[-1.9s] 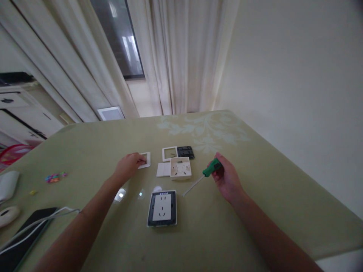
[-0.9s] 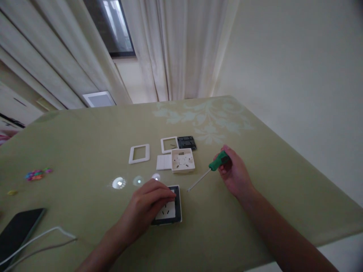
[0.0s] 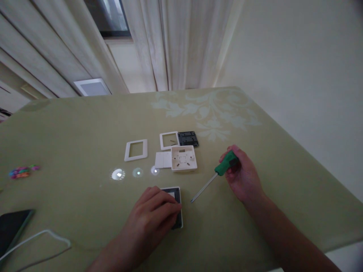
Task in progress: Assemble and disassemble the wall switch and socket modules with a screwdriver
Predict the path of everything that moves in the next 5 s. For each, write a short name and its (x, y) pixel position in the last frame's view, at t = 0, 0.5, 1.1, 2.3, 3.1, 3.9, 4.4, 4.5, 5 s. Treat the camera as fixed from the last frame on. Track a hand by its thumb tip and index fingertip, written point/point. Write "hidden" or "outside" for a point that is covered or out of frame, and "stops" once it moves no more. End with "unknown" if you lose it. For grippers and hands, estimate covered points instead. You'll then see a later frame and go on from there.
green-handled screwdriver: (219, 171) (218, 171) (219, 171) (218, 169) (174, 177) (170, 175) (162, 183) (161, 183) (156, 183)
wall socket module in its box: (170, 209) (169, 208) (171, 209) (171, 205) (164, 195) stops
left hand: (175, 207)/(182, 209) (172, 209)/(183, 209) (176, 212)/(182, 212) (181, 217)/(183, 199) (170, 207)/(172, 177) stops
right hand: (231, 145)/(229, 153) (230, 145)/(230, 153) (232, 145)/(230, 153) (231, 144)/(228, 151) (164, 154)/(170, 162) (164, 154)/(168, 161) (146, 184)/(154, 179) (147, 187)/(150, 175) (155, 191)/(146, 174)

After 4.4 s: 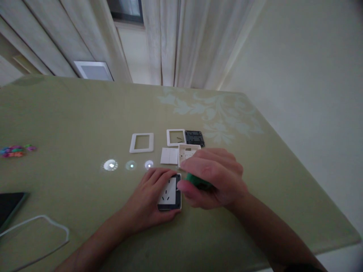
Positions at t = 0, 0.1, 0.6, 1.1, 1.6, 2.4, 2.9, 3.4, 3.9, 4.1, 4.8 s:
green-handled screwdriver: (190, 180) (188, 180) (183, 179) (180, 186) (183, 175) (185, 181) (195, 188) (186, 185) (186, 179) (190, 184) (187, 179)
right hand: (174, 179)/(179, 174) (175, 183)/(175, 171) (182, 187)/(172, 169) (176, 189)/(170, 173) (177, 178)/(173, 157) (186, 188)/(166, 160) (179, 189)/(176, 170) (177, 190)/(180, 175) (185, 187)/(169, 162) (175, 187)/(185, 172) (178, 184)/(181, 174)

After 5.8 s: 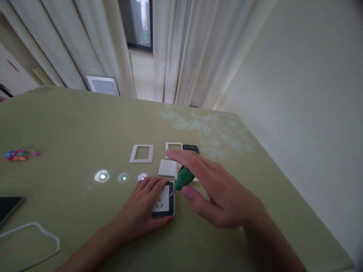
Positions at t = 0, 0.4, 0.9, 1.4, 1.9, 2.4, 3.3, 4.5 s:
green-handled screwdriver: (181, 181) (181, 183) (180, 179) (179, 180) (190, 177) (219, 183) (214, 185) (247, 164)
wall socket module in its box: (163, 199) (163, 200) (163, 199) (164, 196) (164, 195) (161, 202) (161, 202) (264, 189)
white socket cover frame: (142, 153) (142, 153) (142, 153) (142, 153) (142, 153) (142, 153) (165, 203) (267, 188)
black switch module: (191, 149) (191, 149) (191, 149) (191, 149) (191, 149) (191, 149) (191, 149) (199, 153)
white mounting box: (188, 171) (188, 171) (188, 171) (188, 171) (188, 171) (188, 171) (188, 171) (199, 174)
left hand: (168, 212)/(171, 183) (168, 212)/(172, 183) (168, 212)/(172, 182) (169, 210)/(172, 182) (169, 210)/(173, 182) (141, 167)/(144, 162) (163, 221)/(176, 190) (196, 182)/(201, 157)
right hand: (178, 190)/(170, 164) (176, 191)/(167, 169) (179, 186)/(171, 159) (171, 188)/(168, 164) (183, 176)/(195, 150) (220, 170)/(220, 159) (212, 171)/(210, 162) (243, 170)/(242, 167)

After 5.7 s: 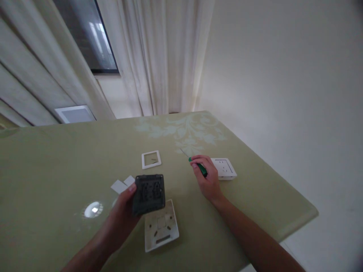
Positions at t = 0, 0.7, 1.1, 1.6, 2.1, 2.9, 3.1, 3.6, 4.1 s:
green-handled screwdriver: (193, 162) (181, 171) stops
black switch module: (149, 193) (151, 223) (163, 209) stops
white mounting box: (161, 227) (161, 227) (161, 227) (160, 214) (163, 212) stops
small metal screws: (154, 161) (154, 161) (154, 161) (154, 161) (154, 161) (154, 161) (154, 161) (153, 177) (151, 201)
left hand: (140, 180)/(154, 178) (141, 217)/(150, 202) (150, 257)/(151, 193) (155, 232)/(156, 196) (152, 233)/(155, 196) (157, 222)/(153, 188) (151, 177)/(155, 175) (154, 156)/(153, 156) (144, 200)/(150, 202)
right hand: (195, 163)/(192, 164) (157, 252)/(156, 193) (171, 234)/(165, 189) (173, 232)/(164, 192) (175, 233)/(165, 190) (176, 228)/(168, 185) (174, 212)/(169, 180) (174, 206)/(170, 181) (177, 198)/(172, 178)

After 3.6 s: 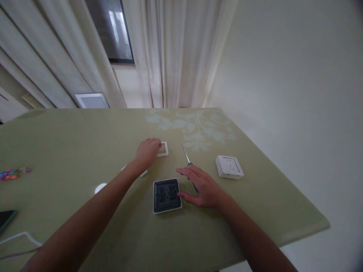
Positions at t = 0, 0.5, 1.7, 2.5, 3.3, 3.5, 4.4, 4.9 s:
small metal screws: (159, 165) (156, 186) hidden hidden hidden (157, 199) stops
left hand: (161, 147)/(161, 147) (151, 185)/(155, 187) (155, 191)/(160, 193) (153, 195)/(160, 195) (159, 198)/(159, 201) (158, 203)/(159, 194) (153, 217)/(158, 184) (153, 214)/(158, 182)
right hand: (178, 195)/(175, 171) (181, 188)/(178, 169) (181, 186)/(178, 169) (181, 186)/(178, 169) (180, 187)/(178, 170) (179, 191)/(178, 171) (177, 220)/(172, 181) (177, 217)/(173, 181)

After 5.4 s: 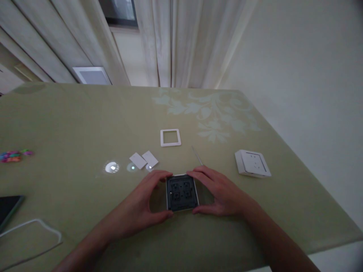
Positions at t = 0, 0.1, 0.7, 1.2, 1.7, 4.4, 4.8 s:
green-handled screwdriver: (202, 165) (202, 165) (198, 182) (178, 172) (181, 172) (173, 173) (172, 183)
black switch module: (182, 193) (182, 191) (180, 186) (179, 186) (179, 186) (176, 187) (177, 187)
white mounting box: (182, 196) (182, 195) (180, 189) (180, 188) (180, 189) (176, 190) (177, 190)
small metal screws: (171, 193) (171, 192) (169, 185) (169, 185) (169, 185) hidden hidden
left hand: (168, 209)/(172, 176) (169, 208)/(173, 177) (173, 201)/(173, 172) stops
right hand: (193, 214)/(186, 175) (194, 212)/(188, 174) (211, 159)/(190, 179) (180, 144)/(171, 170) (185, 144)/(174, 170) (163, 180)/(150, 176) (176, 195)/(152, 188)

